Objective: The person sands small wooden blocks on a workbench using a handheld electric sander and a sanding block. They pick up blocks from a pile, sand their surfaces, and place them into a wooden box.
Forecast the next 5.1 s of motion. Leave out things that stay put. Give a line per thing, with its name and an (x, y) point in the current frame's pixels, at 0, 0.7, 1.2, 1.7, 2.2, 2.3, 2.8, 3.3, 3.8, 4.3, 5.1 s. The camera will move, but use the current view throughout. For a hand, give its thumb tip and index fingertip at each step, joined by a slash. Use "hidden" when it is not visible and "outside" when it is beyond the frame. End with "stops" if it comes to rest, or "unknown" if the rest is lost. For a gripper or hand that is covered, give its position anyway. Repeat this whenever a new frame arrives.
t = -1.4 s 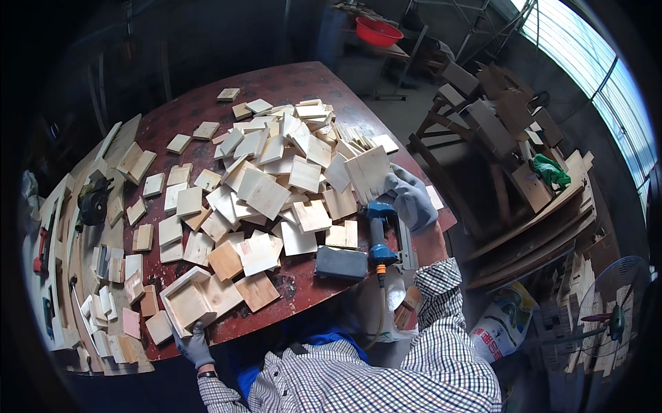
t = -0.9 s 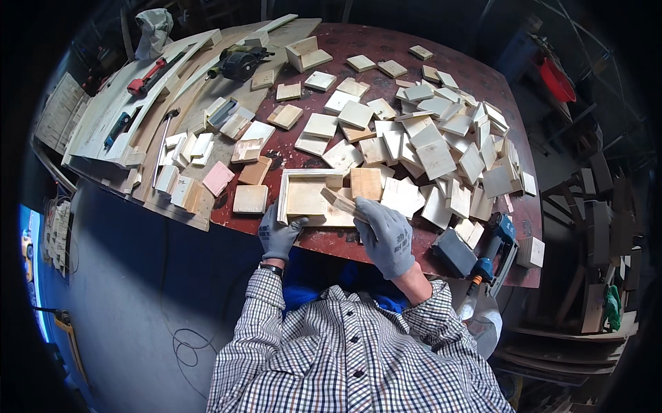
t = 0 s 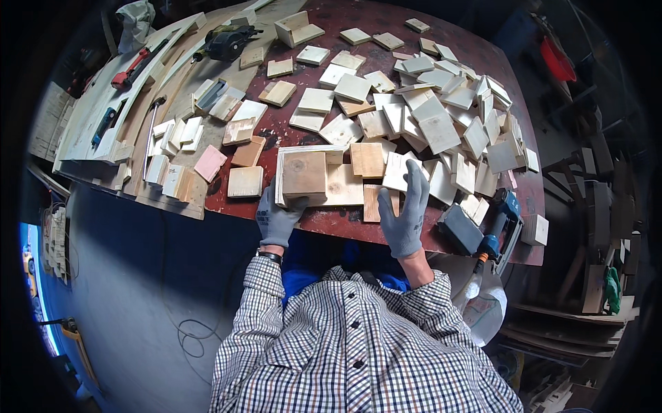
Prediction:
stack of square wooden blocks: (304, 177) (297, 176) (302, 176) (311, 167) (316, 162) (318, 161) (315, 166) (372, 197) (401, 235) (331, 233) (315, 246)
left hand: (307, 201)/(280, 180) (300, 199)/(277, 181) (309, 200)/(283, 175) (315, 197)/(286, 170) (311, 193)/(284, 168) (311, 193)/(284, 168) (309, 193)/(286, 169) (310, 195)/(282, 174) (303, 198)/(271, 175) (336, 256)/(321, 220) (327, 266)/(302, 229)
right hand: (381, 193)/(412, 162) (318, 210)/(339, 170) (317, 201)/(315, 158) (319, 197)/(322, 149) (325, 187)/(325, 147) (325, 186)/(326, 146) (315, 154)/(318, 148) (399, 204)/(389, 182) (420, 249)/(422, 220) (355, 273)/(348, 252) (490, 223)/(503, 223)

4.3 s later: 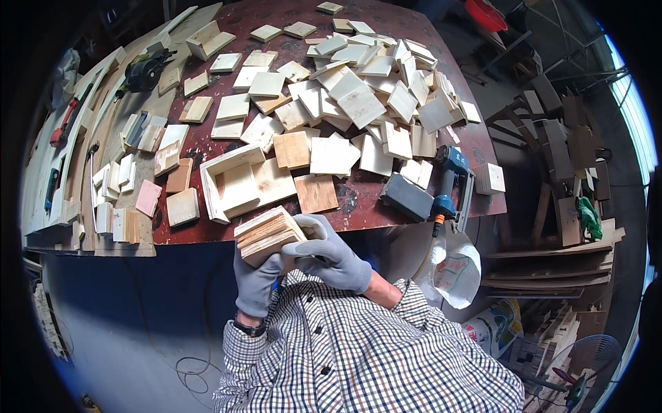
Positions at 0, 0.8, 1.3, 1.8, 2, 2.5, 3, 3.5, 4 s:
stack of square wooden blocks: (269, 236) (252, 255) (267, 242) (307, 217) (325, 194) (306, 192) (306, 200) (293, 203) (293, 203)
blue pneumatic nail gun: (451, 183) (452, 171) (493, 182) (441, 144) (453, 151) (453, 174) (361, 157) (299, 116) (304, 140)
left hand: (277, 258)/(259, 226) (276, 270)/(241, 240) (282, 258)/(262, 225) (319, 222)/(300, 200) (337, 195)/(313, 181) (309, 207)/(314, 195) (299, 229)/(316, 204) (250, 227)/(224, 221) (253, 201)/(216, 178)
right hand: (303, 270)/(285, 252) (439, 182)/(454, 178) (486, 176)/(485, 178) (439, 166)/(434, 158) (450, 177)/(445, 168) (442, 202)/(442, 188) (366, 181)/(359, 152) (316, 137)/(312, 125) (318, 166)/(315, 148)

